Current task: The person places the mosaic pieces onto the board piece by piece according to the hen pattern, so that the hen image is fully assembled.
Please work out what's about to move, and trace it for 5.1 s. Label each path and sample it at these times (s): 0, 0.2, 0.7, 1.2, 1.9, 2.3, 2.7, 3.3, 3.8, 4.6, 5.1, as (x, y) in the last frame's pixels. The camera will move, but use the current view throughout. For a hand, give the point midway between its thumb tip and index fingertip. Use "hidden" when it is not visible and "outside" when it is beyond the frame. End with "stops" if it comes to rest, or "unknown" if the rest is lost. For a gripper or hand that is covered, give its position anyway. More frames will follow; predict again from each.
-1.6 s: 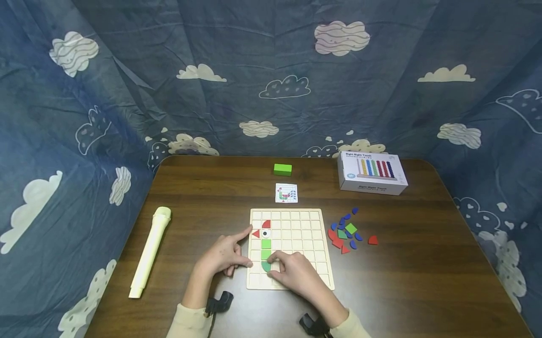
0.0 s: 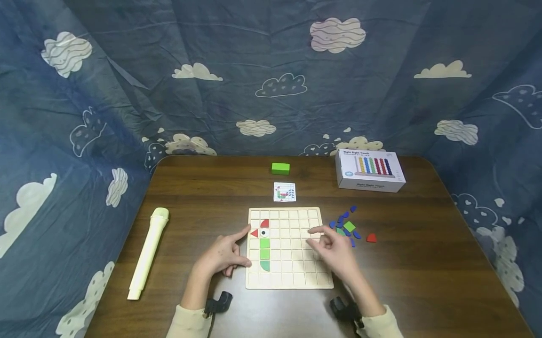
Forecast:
light green square piece: (349, 226) (349, 226) (349, 225) (349, 227) (351, 226) (351, 224) (314, 235) (276, 267) stops
right hand: (315, 237) (348, 222) (362, 226) (360, 227) (362, 227) (361, 225) (323, 237) (286, 266) (285, 264) (321, 244) (349, 245)

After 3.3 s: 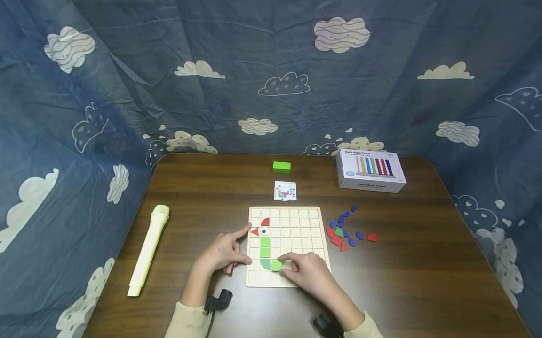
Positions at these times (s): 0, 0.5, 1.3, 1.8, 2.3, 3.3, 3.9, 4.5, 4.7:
red triangle piece: (344, 248) (344, 248) (343, 248) (343, 248) (342, 247) (309, 257) (276, 278) stops
right hand: (287, 265) (286, 263) (321, 243) (350, 245) (349, 245) (315, 255) (283, 276) stops

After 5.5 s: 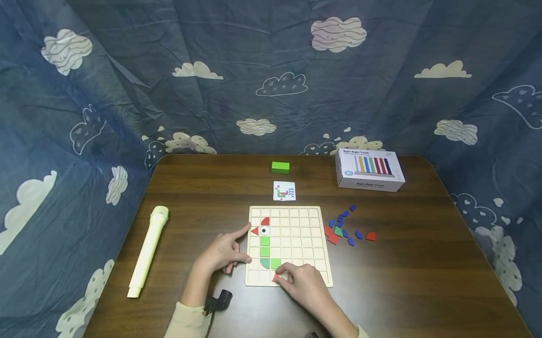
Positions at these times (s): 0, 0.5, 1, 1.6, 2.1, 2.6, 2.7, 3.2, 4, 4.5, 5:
red quarter-circle piece: (329, 231) (329, 231) (329, 231) (329, 231) (333, 230) (334, 238) (334, 237) (322, 235) (291, 244) (280, 248) (275, 252)
right hand: (283, 275) (294, 266) (344, 232) (336, 230) (341, 230) (342, 233) (343, 233) (330, 233) (300, 241) (288, 244) (282, 247)

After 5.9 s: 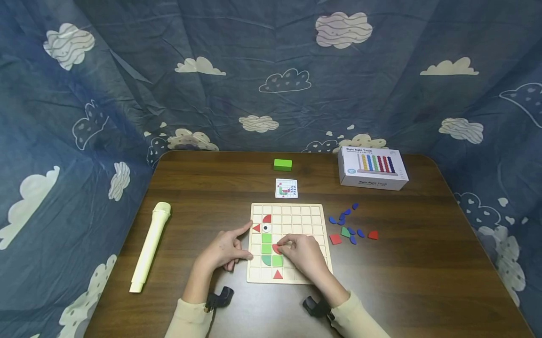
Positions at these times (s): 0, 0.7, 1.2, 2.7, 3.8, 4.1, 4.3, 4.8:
red square piece: (335, 239) (335, 239) hidden (319, 240) (288, 250) stops
right hand: (284, 246) (284, 246) (317, 235) (328, 239) (297, 248) stops

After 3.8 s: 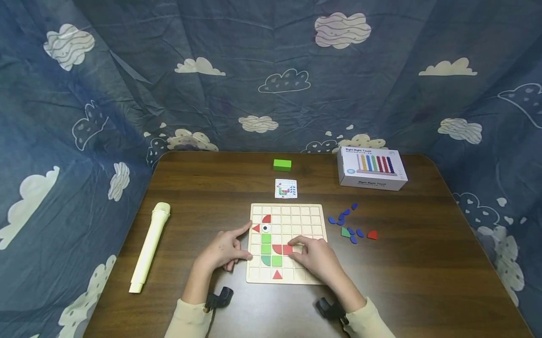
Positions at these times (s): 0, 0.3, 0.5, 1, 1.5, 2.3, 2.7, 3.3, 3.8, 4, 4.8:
teal quarter-circle piece: (346, 232) (346, 232) (346, 232) (346, 232) (346, 233) (346, 234) (344, 238) (340, 238) (302, 256) (295, 258) (287, 260)
right hand: (296, 248) (296, 248) (296, 248) (297, 248) (331, 231) (351, 232) (348, 235) (345, 237) (307, 255) (300, 257) (293, 259)

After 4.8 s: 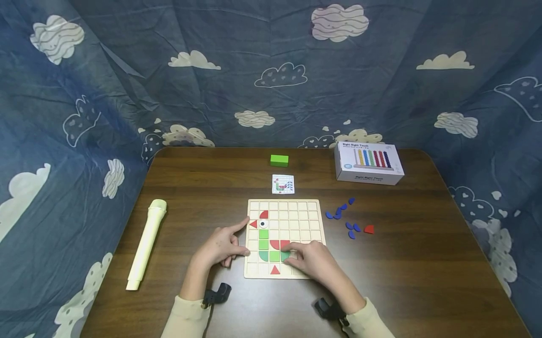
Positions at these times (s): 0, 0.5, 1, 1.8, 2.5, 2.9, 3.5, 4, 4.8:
red quarter-circle piece: (369, 229) (369, 229) (369, 229) (368, 229) (369, 228) (366, 231) (361, 232) (360, 232) (325, 236)
right hand: (290, 254) (290, 255) (291, 255) (375, 225) (376, 228) (377, 235) (368, 230) (367, 231) (331, 236)

